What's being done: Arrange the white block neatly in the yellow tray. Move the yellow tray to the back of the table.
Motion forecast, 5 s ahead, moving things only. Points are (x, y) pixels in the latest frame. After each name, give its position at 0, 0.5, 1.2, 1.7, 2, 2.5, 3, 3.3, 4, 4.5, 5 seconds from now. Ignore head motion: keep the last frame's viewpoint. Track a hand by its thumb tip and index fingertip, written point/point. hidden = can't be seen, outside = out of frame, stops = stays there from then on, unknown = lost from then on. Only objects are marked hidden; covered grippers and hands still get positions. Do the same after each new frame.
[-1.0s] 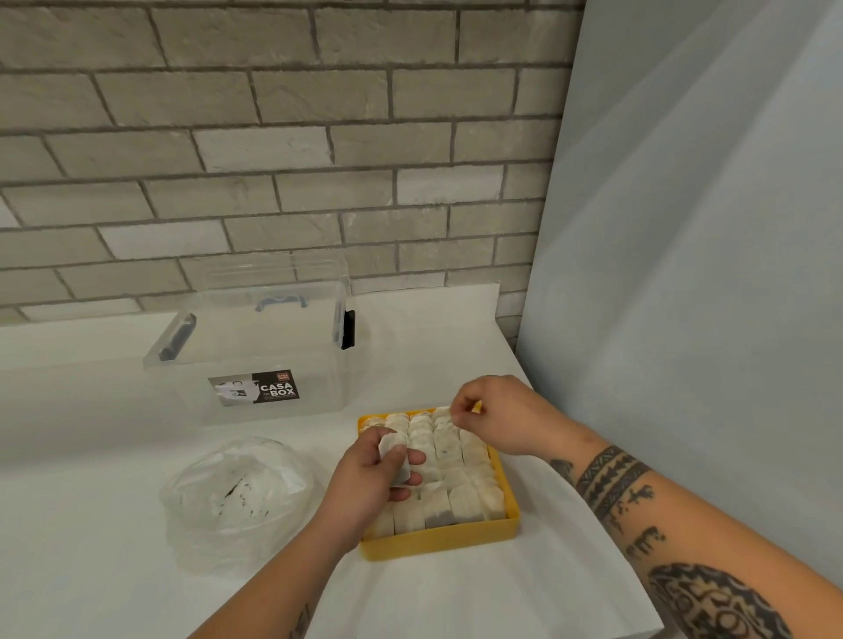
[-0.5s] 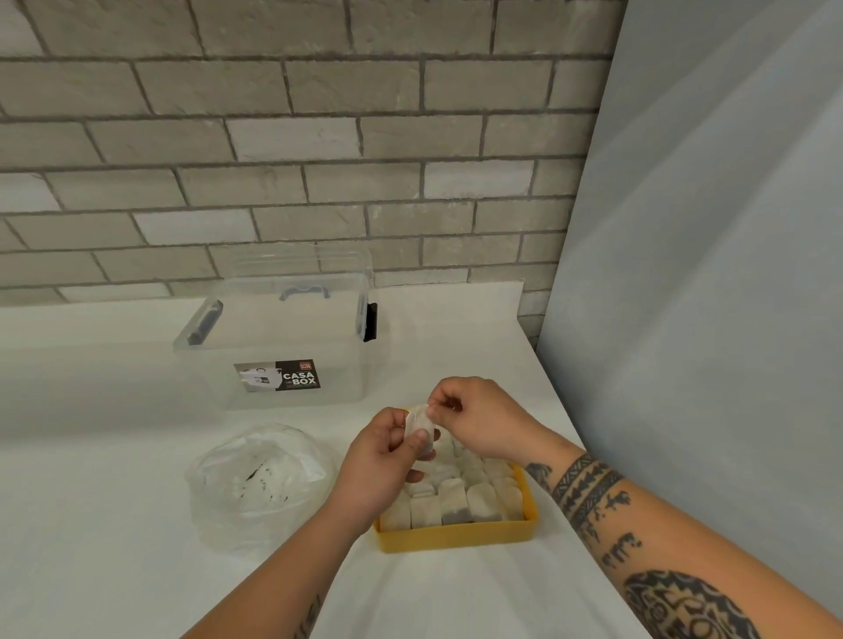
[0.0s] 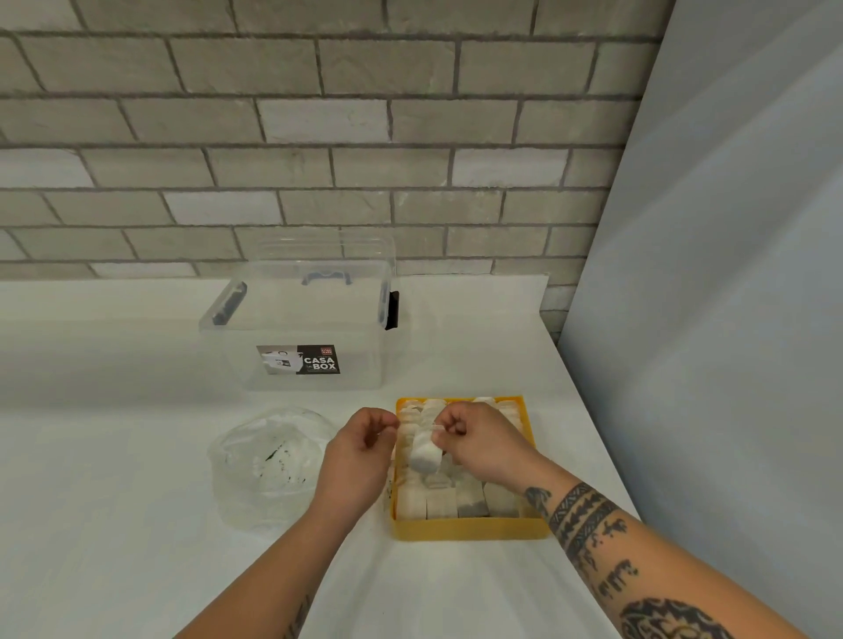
small white block: (424, 452) (420, 497) hidden hidden hidden hidden hidden hidden hidden hidden hidden
yellow tray of white blocks: (468, 468) (468, 468) (461, 470) (459, 470) (467, 447) (475, 371) (472, 331) stops
left hand: (386, 429)/(396, 426) (387, 466)/(395, 442) (395, 468)/(390, 434) (427, 523)/(396, 442) (433, 487)/(404, 419) (447, 401)/(421, 356) (445, 358)/(423, 318) (445, 352)/(424, 314) (445, 348)/(421, 315) (446, 353)/(438, 340) (236, 374)/(235, 373)
right hand: (432, 432)/(436, 437) (414, 492)/(415, 488) (523, 451)/(548, 424) (488, 528)/(538, 437) (497, 502)/(538, 416) (500, 408)/(531, 347) (493, 360)/(519, 310) (491, 355)/(516, 305) (490, 354)/(519, 304) (495, 359)/(520, 326) (341, 442)/(356, 438)

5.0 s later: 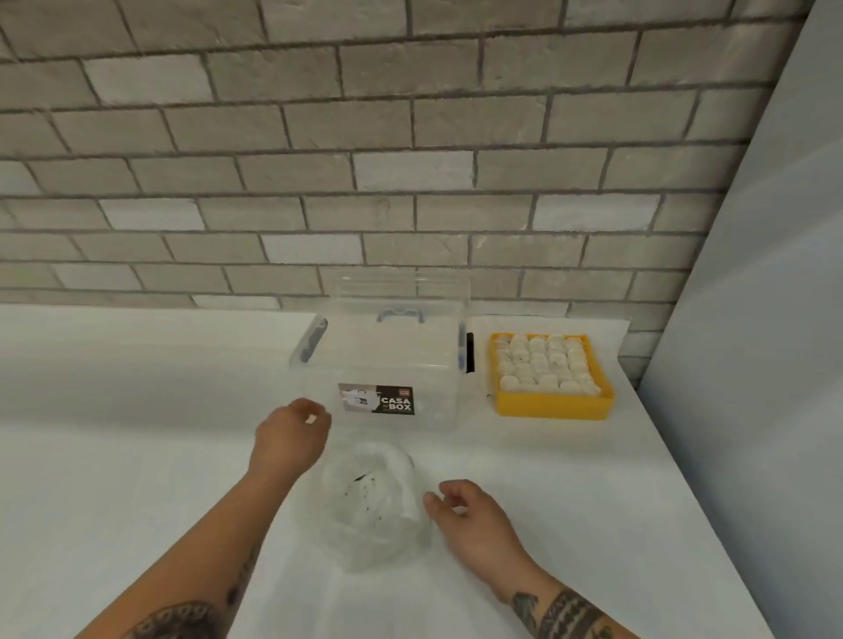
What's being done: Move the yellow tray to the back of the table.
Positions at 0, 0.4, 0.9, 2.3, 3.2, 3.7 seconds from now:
clear plastic bag: (366, 501) (378, 487) (395, 457) outside outside hidden
left hand: (325, 414)/(322, 412) (326, 451)/(325, 464) (352, 459)/(371, 438) outside/(589, 628) outside outside
right hand: (425, 494)/(436, 488) (436, 496)/(425, 478) (375, 521)/(423, 447) outside outside outside

